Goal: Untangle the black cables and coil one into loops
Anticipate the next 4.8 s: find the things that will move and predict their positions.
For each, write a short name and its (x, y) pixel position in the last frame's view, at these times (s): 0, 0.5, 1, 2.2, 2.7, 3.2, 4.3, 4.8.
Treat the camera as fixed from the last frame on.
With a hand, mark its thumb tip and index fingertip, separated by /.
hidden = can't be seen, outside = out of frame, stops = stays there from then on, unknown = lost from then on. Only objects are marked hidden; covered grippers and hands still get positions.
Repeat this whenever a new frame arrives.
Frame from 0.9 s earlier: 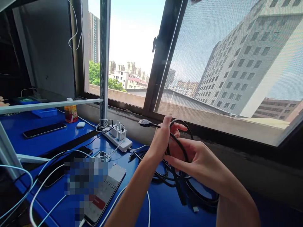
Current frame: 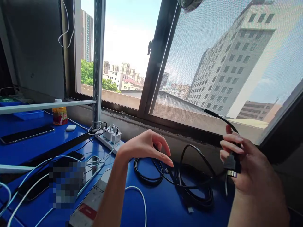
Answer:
black HDMI cable: (213, 158) (190, 156) (180, 155) (171, 152) (179, 150) (214, 160) (207, 164) (207, 146)
left hand: (179, 165)/(169, 160) (196, 138)/(187, 158) (170, 122)/(171, 118) (134, 119)/(138, 114) (145, 100)/(155, 121) (171, 133)/(167, 160) (190, 136)/(194, 148) (199, 165)/(204, 153)
right hand: (225, 133)/(227, 130) (184, 133)/(174, 132) (184, 124)/(188, 146) (200, 135)/(183, 128) (185, 135)/(181, 120) (218, 125)/(216, 122) (205, 131)/(211, 126) (203, 146)/(218, 145)

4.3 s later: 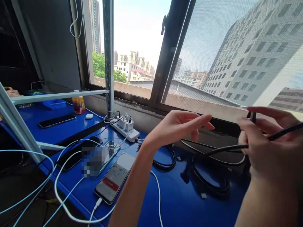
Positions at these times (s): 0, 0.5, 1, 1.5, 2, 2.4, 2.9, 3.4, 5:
black HDMI cable: (232, 150) (233, 133) (216, 133) (227, 124) (239, 144) (263, 139) (219, 124) (191, 134) (245, 128)
left hand: (213, 121)/(217, 134) (219, 152)/(226, 141) (201, 126)/(195, 128) (159, 88)/(154, 100) (176, 95)/(186, 105) (224, 127)/(227, 123) (161, 86)/(165, 96) (162, 96)/(171, 96) (208, 126)/(194, 106)
right hand: (232, 115)/(241, 110) (232, 130)/(253, 129) (220, 111)/(218, 104) (267, 115)/(260, 115) outside outside outside/(255, 111) (211, 117)/(200, 112) (235, 122)/(253, 103)

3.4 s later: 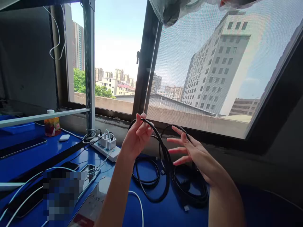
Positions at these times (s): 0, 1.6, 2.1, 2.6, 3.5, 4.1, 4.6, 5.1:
black HDMI cable: (163, 148) (196, 140) (186, 140) (174, 141) (174, 149) (185, 134) (173, 125) (175, 134)
left hand: (137, 116)/(141, 118) (174, 140)/(164, 123) (168, 133)/(172, 128) (160, 123)/(159, 136) (158, 129)/(154, 139) (182, 142)/(189, 160) (160, 117)/(159, 130) (169, 124)/(162, 136)
right hand: (177, 131)/(171, 127) (183, 137)/(196, 121) unknown

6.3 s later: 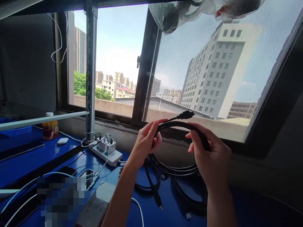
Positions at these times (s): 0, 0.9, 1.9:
black HDMI cable: (178, 145) (173, 142) (169, 153)
left hand: (164, 120)/(169, 122) (172, 124)/(154, 140) (171, 134)/(162, 142)
right hand: (188, 129)/(185, 124) (186, 127)/(188, 145) (177, 131)/(173, 130)

